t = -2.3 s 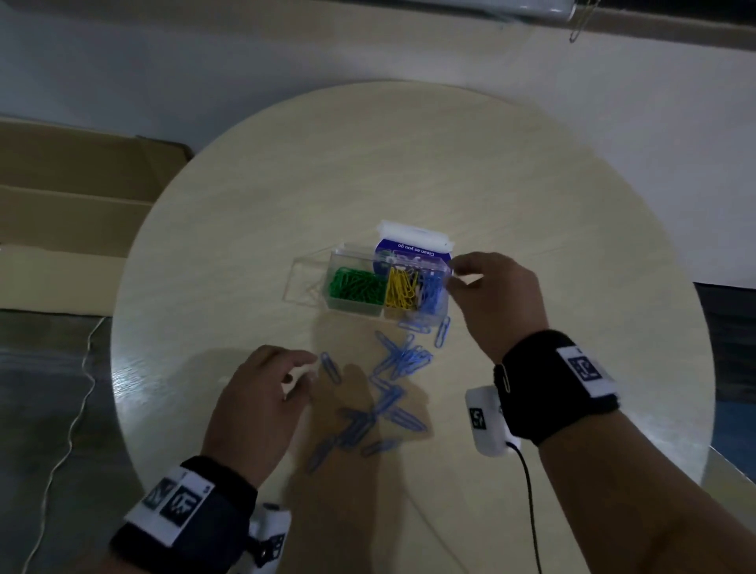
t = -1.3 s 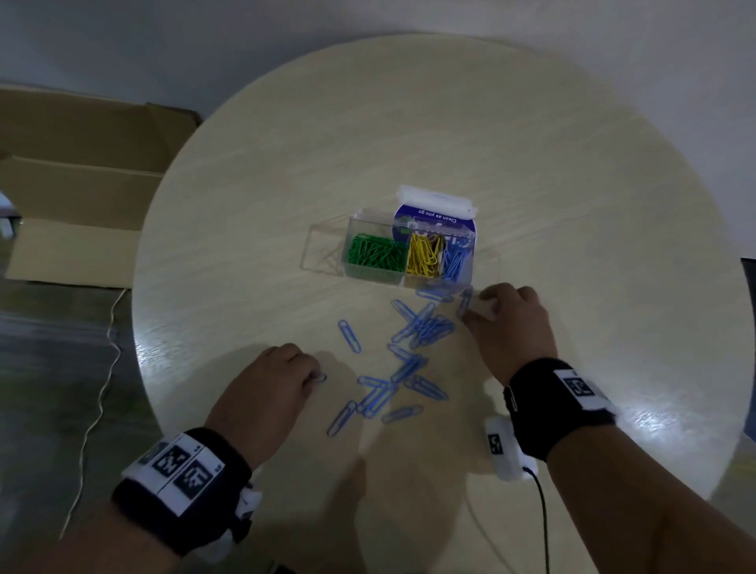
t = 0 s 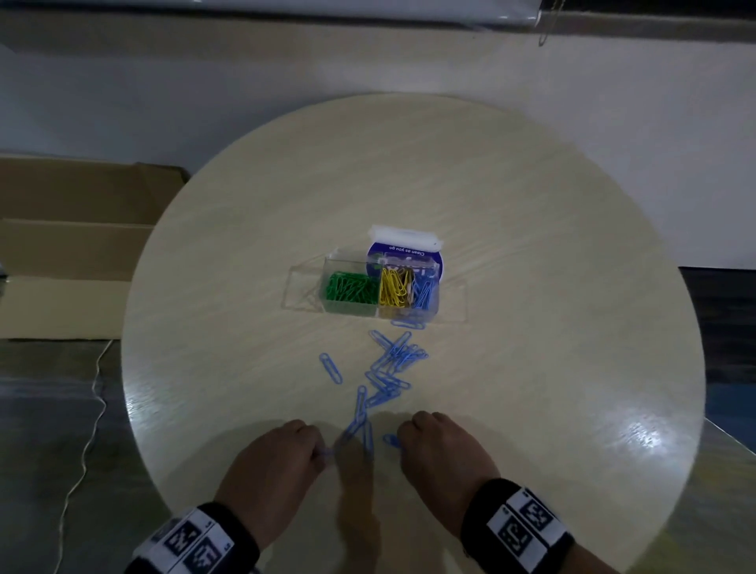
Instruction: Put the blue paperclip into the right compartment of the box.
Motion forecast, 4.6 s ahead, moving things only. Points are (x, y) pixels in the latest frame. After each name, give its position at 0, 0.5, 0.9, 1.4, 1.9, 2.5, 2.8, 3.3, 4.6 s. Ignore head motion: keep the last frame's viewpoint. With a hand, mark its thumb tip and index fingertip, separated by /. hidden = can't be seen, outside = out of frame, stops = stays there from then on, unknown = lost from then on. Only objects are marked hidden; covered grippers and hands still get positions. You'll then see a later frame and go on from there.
blue paperclip: (331, 368) (332, 371) (332, 373) (333, 375) (338, 379) (360, 397) (365, 385) (401, 304) hidden
blue paperclip: (392, 441) (456, 368) (445, 294) hidden hidden hidden hidden hidden hidden
blue paperclip: (408, 324) (408, 324) (408, 324) (404, 323) (408, 365) (421, 397) (426, 399) (468, 343) hidden
left hand: (331, 462)/(314, 466) (427, 275)/(407, 293) (393, 262)/(401, 272) (315, 378)/(336, 364) (329, 386)/(331, 377) (364, 404)/(355, 391) (361, 407)/(353, 396) (401, 313)/(400, 310) (344, 388)/(353, 372)
right hand: (418, 484)/(415, 469) (460, 386)/(459, 380) (446, 308)/(451, 298) (429, 359)/(411, 335) (412, 387)/(411, 358) (425, 413)/(421, 402) (431, 414)/(434, 411) (469, 352)/(471, 345) (420, 429)/(420, 425)

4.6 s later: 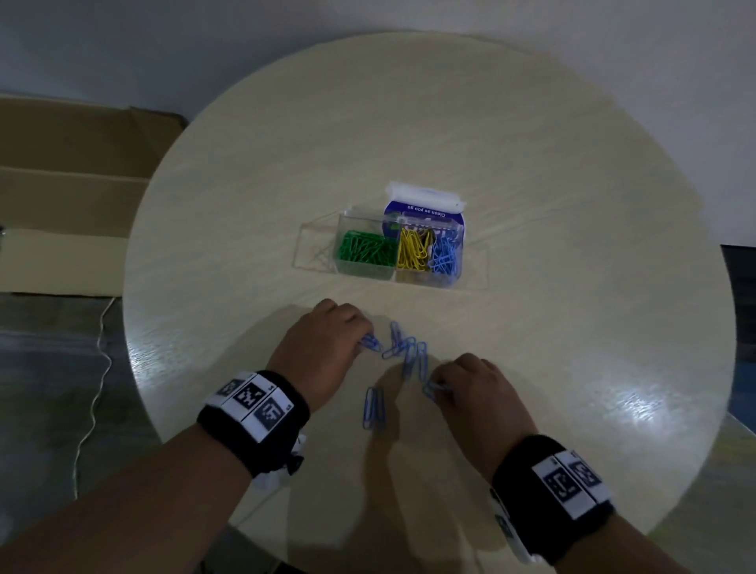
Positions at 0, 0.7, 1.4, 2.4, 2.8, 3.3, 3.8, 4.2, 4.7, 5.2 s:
blue paperclip: (370, 343) (412, 293) hidden hidden hidden hidden hidden hidden hidden hidden
blue paperclip: (377, 407) (377, 407) (377, 407) (373, 401) (378, 402) (377, 385) hidden hidden hidden hidden
bunch of blue paperclips: (408, 353) (408, 353) (408, 353) (411, 346) (413, 353) (440, 352) (456, 366) (468, 367) (490, 307) (474, 239)
left hand: (357, 352)/(367, 336) (404, 304)/(407, 295) (377, 311)/(386, 304) (377, 403)/(356, 394) (355, 402)/(355, 405) (362, 389)/(364, 390) (392, 418)/(401, 413) (361, 425)/(375, 409) (448, 234)/(432, 250) (419, 205)/(426, 213)
right hand: (437, 397)/(437, 392) (460, 419)/(451, 413) (446, 246)/(452, 234) (403, 342)/(429, 345) (418, 347)/(421, 346) (446, 356)/(449, 354) (465, 370)/(467, 370) (470, 373)/(464, 363) (486, 325)/(487, 308) (465, 249)/(472, 237)

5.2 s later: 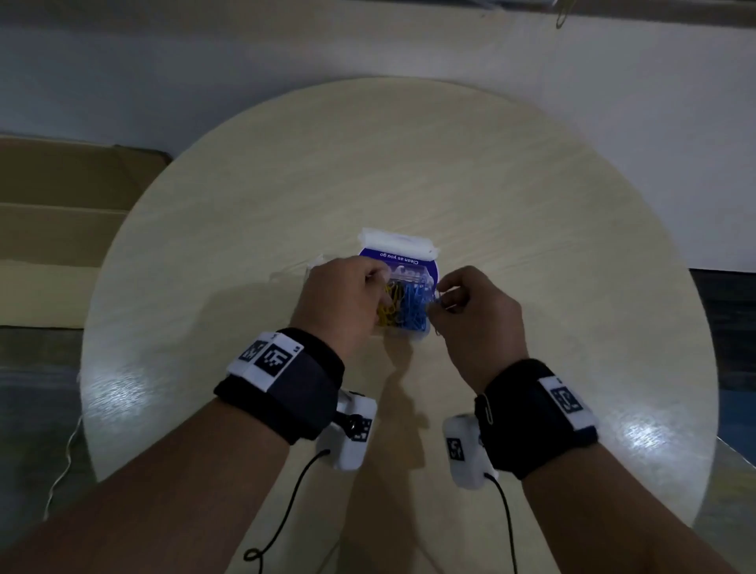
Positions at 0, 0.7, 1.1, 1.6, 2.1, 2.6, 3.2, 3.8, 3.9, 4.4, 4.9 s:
bunch of blue paperclips: (439, 301) (416, 304) (411, 305) stops
blue paperclip: hidden hidden hidden (414, 338) (414, 338) (414, 338) (414, 338) (416, 358) (411, 364) (433, 296) (437, 306)
left hand: (383, 264)/(391, 270) (319, 278)/(326, 283) (294, 273)/(302, 280) (296, 255)/(304, 255) (300, 264)/(307, 261) (302, 258)/(305, 254) (305, 255)/(310, 250) (305, 249)/(307, 252) (307, 246)/(308, 252) (312, 252)/(320, 254) (309, 255)/(319, 249)
right hand: (432, 308)/(439, 297) (417, 313)/(417, 305) (415, 312)/(421, 313) (418, 302)/(416, 286) (425, 321)/(426, 296) (427, 315)/(432, 301) (415, 323)/(419, 302) (417, 383)/(409, 376) (431, 385)/(416, 376) (447, 319)/(442, 307) (437, 308)/(433, 308)

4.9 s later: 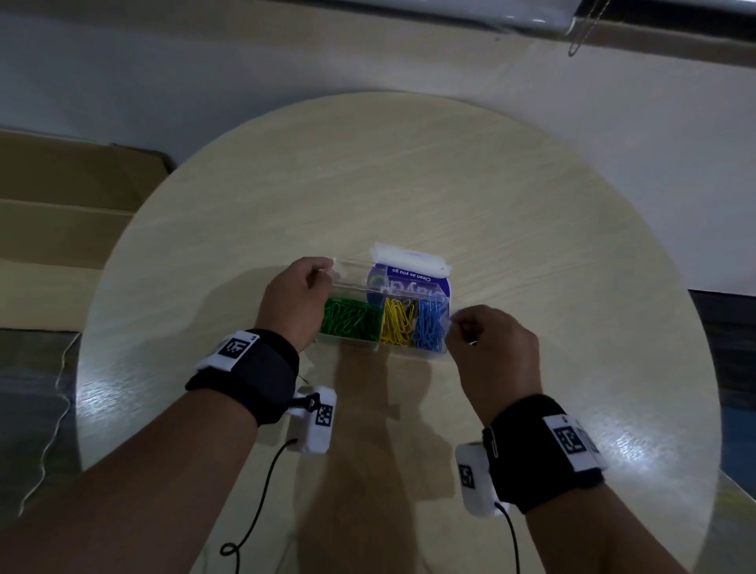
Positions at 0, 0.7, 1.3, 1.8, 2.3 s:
left hand: (323, 270)/(333, 263) (327, 269)/(334, 265) (328, 269)/(336, 264) (326, 269)/(326, 246) (319, 279)/(331, 261)
right hand: (456, 329)/(451, 329) (460, 342)/(464, 343) (453, 324)/(453, 327) (461, 290)/(442, 308) (460, 278)/(448, 272)

